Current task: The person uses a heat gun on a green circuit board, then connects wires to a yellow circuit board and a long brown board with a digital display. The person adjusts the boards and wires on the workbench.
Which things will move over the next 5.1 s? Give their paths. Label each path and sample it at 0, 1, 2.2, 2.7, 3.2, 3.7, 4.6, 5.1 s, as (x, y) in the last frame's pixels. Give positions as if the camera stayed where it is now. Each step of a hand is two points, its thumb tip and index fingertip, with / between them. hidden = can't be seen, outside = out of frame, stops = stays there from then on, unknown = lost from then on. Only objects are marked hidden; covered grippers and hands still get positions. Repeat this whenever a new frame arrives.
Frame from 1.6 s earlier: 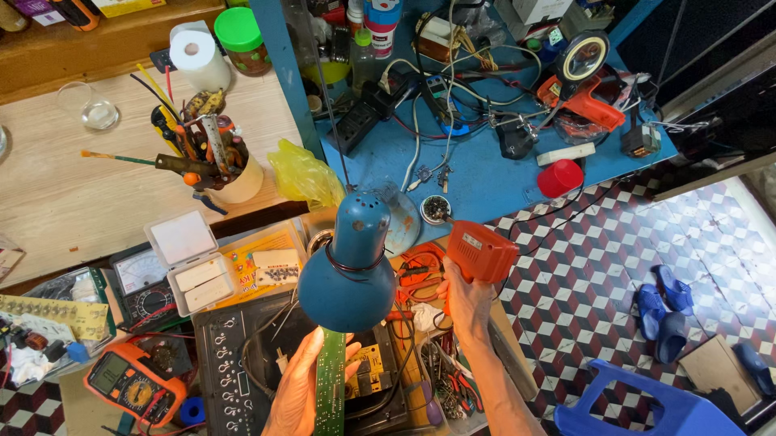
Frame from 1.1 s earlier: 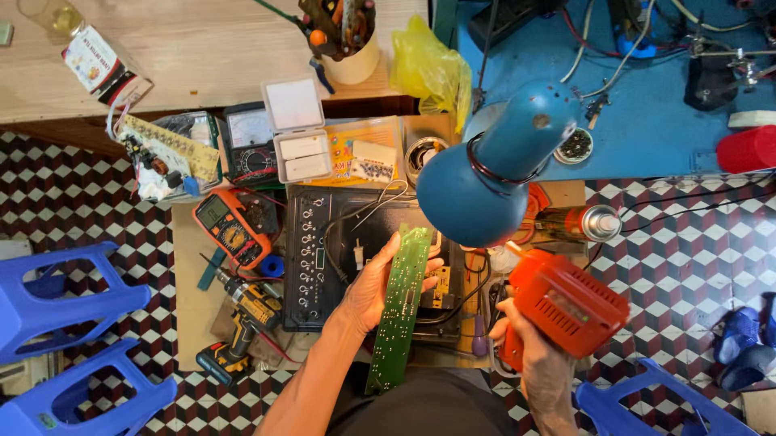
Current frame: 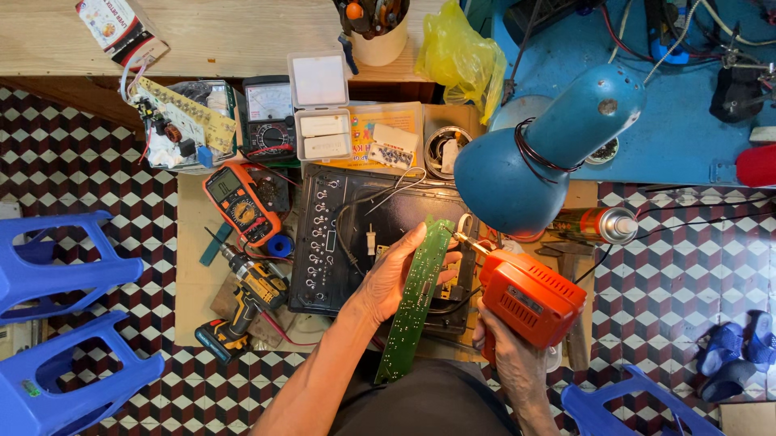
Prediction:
orange soldering gun: (529, 299) (525, 298) (546, 309) (588, 316) (633, 231) (633, 232) (628, 231) (637, 253)
long green and brown circuit board: (415, 300) (415, 302) (414, 300) (415, 300) (403, 283) (406, 279) (406, 282) (407, 289)
left hand: (417, 225)/(444, 231) (419, 228)/(446, 233) (417, 225)/(450, 229) (413, 222)/(449, 230) (401, 220)/(434, 235) (403, 218)/(434, 234) (404, 218)/(435, 235) (409, 214)/(440, 228)
right hand: (486, 315)/(483, 306) (483, 310)/(483, 300) (498, 311)/(491, 308) (537, 305)/(539, 291) (590, 221)/(588, 225) (589, 220)/(584, 225) (585, 222)/(580, 228) (590, 243)/(596, 237)

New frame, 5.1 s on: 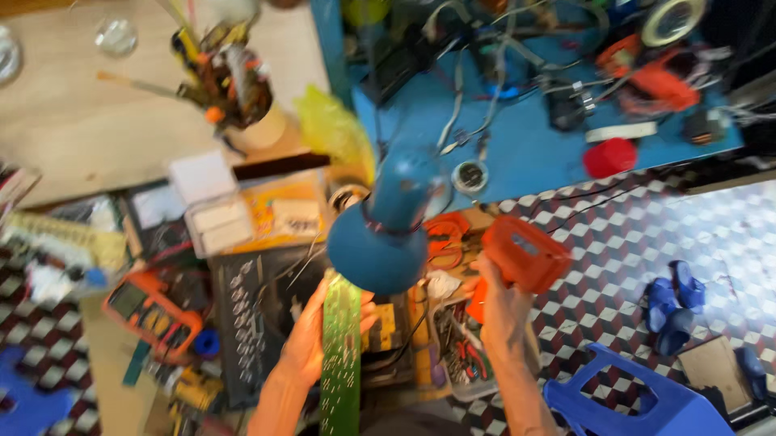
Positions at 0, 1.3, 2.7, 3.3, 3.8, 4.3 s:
orange soldering gun: (524, 256) (459, 321) stops
right hand: (484, 259)/(490, 250) (429, 343)/(423, 330) (431, 340)/(423, 333) (422, 341)/(420, 337) stops

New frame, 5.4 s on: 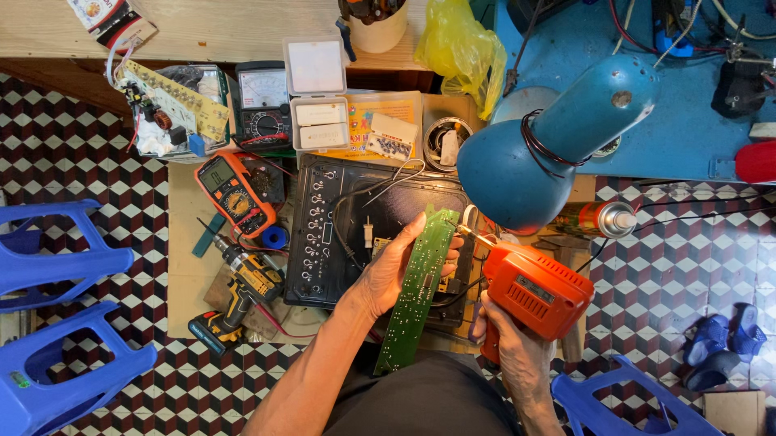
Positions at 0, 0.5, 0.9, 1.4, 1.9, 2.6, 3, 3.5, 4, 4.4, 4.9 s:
orange soldering gun: (535, 293) (540, 296) (580, 316) (582, 318) (604, 330) (599, 327) (594, 330) (597, 330) (611, 349) stops
long green and brown circuit board: (416, 291) (414, 290) (414, 288) (415, 292) (418, 284) (423, 270) (427, 265) (426, 284) (427, 291) (418, 304) (433, 285)
left hand: (418, 215)/(451, 225) (415, 215)/(450, 225) (410, 208)/(448, 219) (412, 207)/(449, 216) (417, 207)/(453, 218) (426, 217)/(445, 215) (410, 207)/(448, 207) (405, 198)/(451, 212) (437, 201)/(456, 224) (444, 206)/(462, 229) (469, 224)/(476, 240)
right hand: (489, 300)/(487, 300) (494, 306)/(492, 298) (522, 314)/(523, 298) (524, 317)/(526, 301) (545, 322)/(551, 307) (541, 321)/(542, 307) (537, 321)/(537, 309) (541, 321)/(540, 310) (551, 335)/(552, 326) stops

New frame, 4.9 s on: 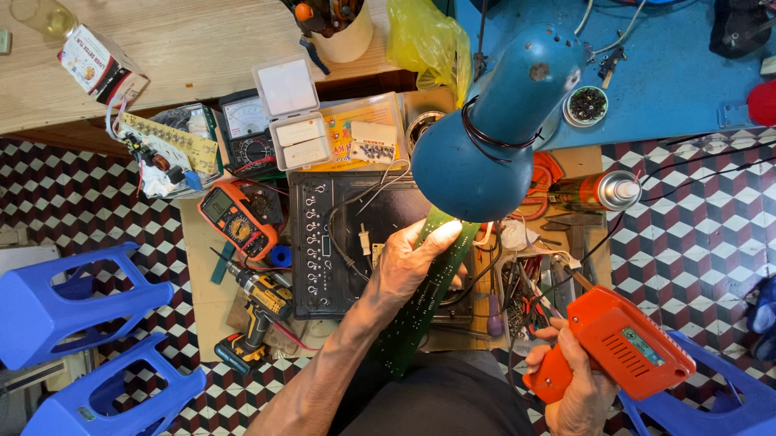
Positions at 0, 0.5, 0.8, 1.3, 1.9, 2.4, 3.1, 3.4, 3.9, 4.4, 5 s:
orange soldering gun: (624, 344) (618, 339) (619, 337) (621, 334) (620, 332) (633, 333) (691, 111) (673, 109) (686, 121) stops
long green and brown circuit board: (424, 291) (422, 288) (421, 288) (416, 295) (420, 288) (411, 284) (388, 229) (390, 238) (385, 286) (405, 358) (353, 370)
white ribbon cable: hidden hidden hidden hidden hidden hidden hidden hidden (440, 214) (469, 313) (457, 322)
left hand: (451, 225)/(466, 240) (449, 233)/(463, 235) (444, 231)/(458, 235) (432, 224)/(455, 239) (452, 227)/(463, 229) (442, 218)/(453, 231) (400, 232)/(405, 210) (401, 233)/(406, 218) (425, 298)/(415, 239) (444, 390)/(444, 330) (395, 389)/(403, 341)
right hand: (564, 329)/(564, 320) (561, 325)/(571, 314) (563, 324)/(565, 317) (566, 322)/(564, 316) (569, 318)/(563, 313) (582, 310)/(587, 303) (680, 149)/(717, 135) (656, 143)/(692, 133) (567, 254)/(541, 262) (504, 331)/(477, 328) (447, 288)/(440, 278)

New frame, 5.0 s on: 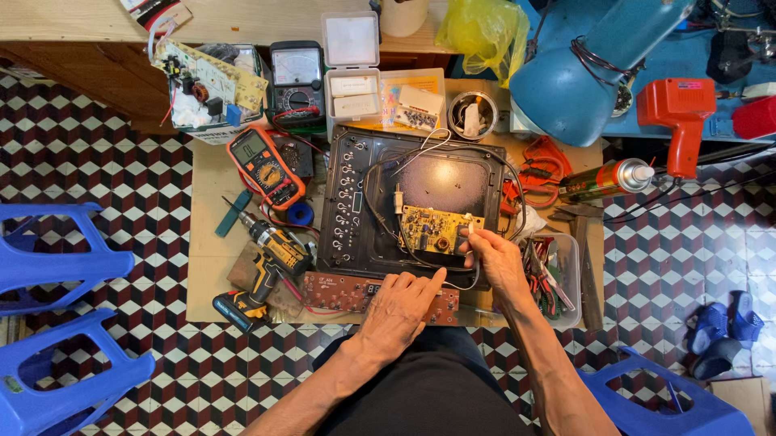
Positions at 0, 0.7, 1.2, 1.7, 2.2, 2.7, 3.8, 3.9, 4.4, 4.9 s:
long green and brown circuit board: (382, 299) (398, 297) (388, 320) (411, 323) (401, 321) (394, 322) (387, 306) stops
yellow circuit board: (440, 231) (436, 230) (431, 233) (446, 228) (446, 228) (446, 228) (427, 240) (430, 236) stops
white ribbon cable: (477, 269) (471, 270) (468, 271) (516, 293) (497, 288) (491, 282) hidden hidden hidden hidden
left hand: (420, 323)/(440, 268) (440, 321)/(452, 269) (435, 339)/(438, 283) (456, 352)/(472, 300) (446, 346)/(459, 295) (442, 343)/(449, 291) (427, 307)/(434, 276) (430, 312)/(436, 275) (427, 316)/(428, 278) (434, 313)/(425, 268)
right hand: (473, 234)/(462, 230) (454, 215)/(446, 215) (445, 215)/(442, 216) (534, 244)/(530, 243) (515, 238)/(509, 237) (483, 232)/(481, 234) (408, 218)/(410, 212) (407, 221)/(408, 209) (401, 225)/(402, 213) (398, 226)/(397, 209)

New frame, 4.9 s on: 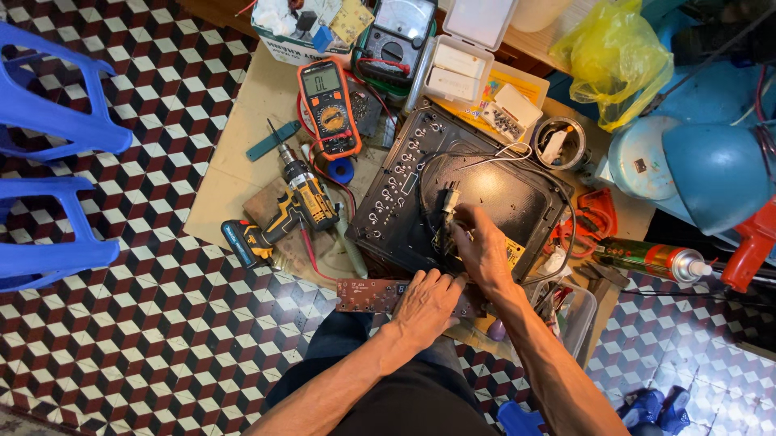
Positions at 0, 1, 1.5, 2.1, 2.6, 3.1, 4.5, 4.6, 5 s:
long green and brown circuit board: (411, 298) (598, 350) (611, 368) (610, 362) (585, 358) (583, 361) (619, 367) (608, 363) (578, 325)
yellow circuit board: (484, 242) (497, 242) (486, 237) (500, 178) (514, 192) (511, 236) (519, 255) stops
black power cord with white plug: (424, 206) (424, 206) (424, 206) (471, 261) (487, 269) (472, 190) (480, 223) (457, 204) (460, 198)
white ribbon cable: hidden (583, 251) (631, 270) (635, 270) (610, 270) (612, 274) (648, 252) (621, 242) (570, 221)
left hand: (452, 320)/(463, 275) (479, 267)/(496, 224) (468, 254)/(499, 220) (500, 206)/(490, 153) (511, 225)/(493, 177) (508, 264)/(497, 214) (430, 205)/(441, 186) (406, 187)/(418, 171) (423, 165)/(433, 153)
right hand: (452, 225)/(458, 207) (599, 374)/(609, 361) (616, 385)/(623, 374) (613, 381)/(620, 370) (594, 373)/(600, 363) (593, 374)/(596, 363) (624, 388)/(628, 370) (617, 380)/(619, 364) (596, 350)/(594, 327)

